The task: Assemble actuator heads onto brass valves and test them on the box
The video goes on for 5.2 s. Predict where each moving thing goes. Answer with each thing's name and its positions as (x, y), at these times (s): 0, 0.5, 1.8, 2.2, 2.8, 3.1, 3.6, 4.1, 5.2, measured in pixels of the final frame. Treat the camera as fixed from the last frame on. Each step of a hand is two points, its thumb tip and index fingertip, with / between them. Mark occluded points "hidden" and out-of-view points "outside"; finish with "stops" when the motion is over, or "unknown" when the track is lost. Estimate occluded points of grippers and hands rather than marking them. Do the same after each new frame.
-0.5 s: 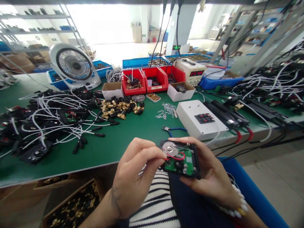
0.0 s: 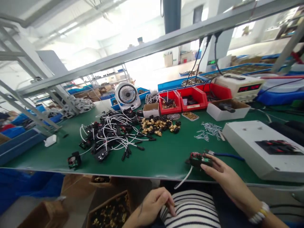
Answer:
black actuator head with white cable: (199, 160) (191, 162) (191, 162) (191, 162) (191, 162) (191, 162) (191, 162) hidden (197, 152)
brass valve with black collar: hidden hidden hidden hidden (168, 141) (182, 144) (224, 182) (242, 197) (223, 186)
right hand: (201, 162)/(201, 153) (203, 166)/(200, 161) outside unknown

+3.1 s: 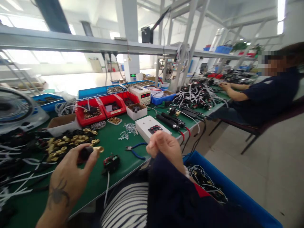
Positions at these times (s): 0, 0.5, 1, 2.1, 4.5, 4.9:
black actuator head with white cable: (112, 164) (112, 164) hidden (103, 154) (121, 155) (107, 157)
brass valve with black collar: (91, 152) (104, 174) (107, 181) (113, 175) (131, 170) (114, 160)
left hand: (97, 152)/(91, 148) (118, 180)/(103, 171) (124, 195)/(104, 173) (86, 147)/(102, 140) (130, 172)/(112, 151) (112, 162)/(105, 154)
right hand: (160, 131)/(151, 148) (99, 194)/(100, 177) (104, 193)/(107, 165) (114, 177)/(113, 164) (132, 135)/(120, 142) (126, 123)/(129, 118)

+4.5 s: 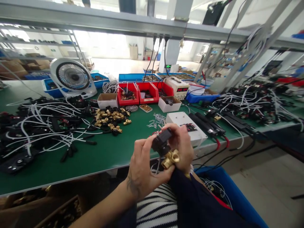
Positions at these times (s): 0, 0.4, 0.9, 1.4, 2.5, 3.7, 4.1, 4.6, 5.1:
black actuator head with white cable: (161, 141) (138, 139) (138, 138) (138, 138) (138, 138) (138, 138) (141, 142) (151, 148) (152, 151)
brass valve with black collar: (170, 158) (143, 143) (142, 143) (142, 143) (143, 142) (143, 143) (146, 148) (157, 165) (159, 168)
small metal retaining clip: hidden hidden hidden hidden hidden hidden (164, 125) (172, 138) (164, 152)
left hand: (166, 160)/(155, 135) (142, 145)/(136, 136) (141, 144)/(136, 135) (141, 144)/(136, 135) (141, 143)/(136, 135) (141, 144)/(136, 135) (146, 150)/(139, 137) (156, 168)/(150, 141) (158, 171)/(150, 142)
right hand: (179, 126)/(160, 129) (160, 113)/(163, 109) (145, 122)/(148, 118) (151, 117)/(154, 114) (150, 125)/(152, 121) (153, 121)/(154, 123) (163, 125)/(159, 121) (170, 137)/(169, 132) (167, 145)/(169, 149)

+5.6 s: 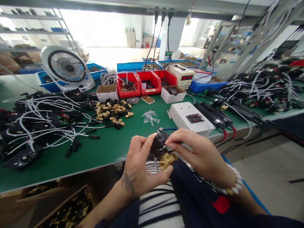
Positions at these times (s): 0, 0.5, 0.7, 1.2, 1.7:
black actuator head with white cable: (159, 143) (158, 149) (159, 147) (148, 133) (148, 133)
brass valve with black collar: (167, 160) (165, 164) (165, 161) (152, 139) (152, 140)
left hand: (167, 164)/(156, 134) (165, 167)/(160, 139) (165, 162)/(162, 140) (150, 140)/(145, 129) (152, 142)/(144, 128)
right hand: (171, 143)/(168, 148) (165, 149)/(164, 155) (166, 146)/(162, 144) (162, 125)/(167, 115) (172, 78)/(171, 85)

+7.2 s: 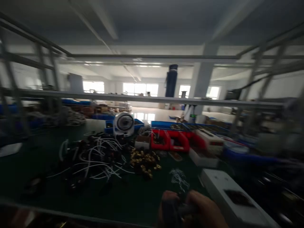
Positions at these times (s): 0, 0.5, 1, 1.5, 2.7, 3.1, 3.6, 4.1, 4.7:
black actuator head with white cable: (170, 209) (178, 200) (178, 201) (177, 198) (176, 200) (177, 200) stops
dark gray mallet: (186, 206) (196, 171) (197, 185) (215, 177) (193, 193) (191, 196) (208, 182) (220, 181) (199, 185)
left hand: (176, 199)/(173, 189) (183, 212)/(173, 194) (182, 214)/(174, 192) (182, 214)/(175, 190) (182, 215)/(175, 190) (183, 217)/(176, 190) stops
right hand: (190, 204)/(188, 209) (206, 194)/(207, 204) (218, 206)/(219, 224) (227, 202)/(233, 221) (211, 213)/outside (213, 214)/outside (222, 208)/outside (221, 209)/outside (212, 209)/outside

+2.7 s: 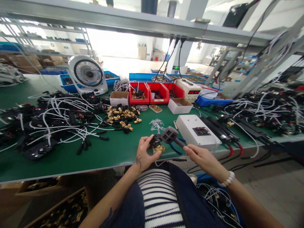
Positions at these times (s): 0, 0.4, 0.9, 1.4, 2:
dark gray mallet: (170, 135) (168, 138) (186, 124) (197, 122) (176, 128)
right hand: (183, 147)/(192, 155) (185, 147)/(191, 156) (193, 142)/(196, 153) (193, 142)/(196, 153) (185, 144)/(193, 154)

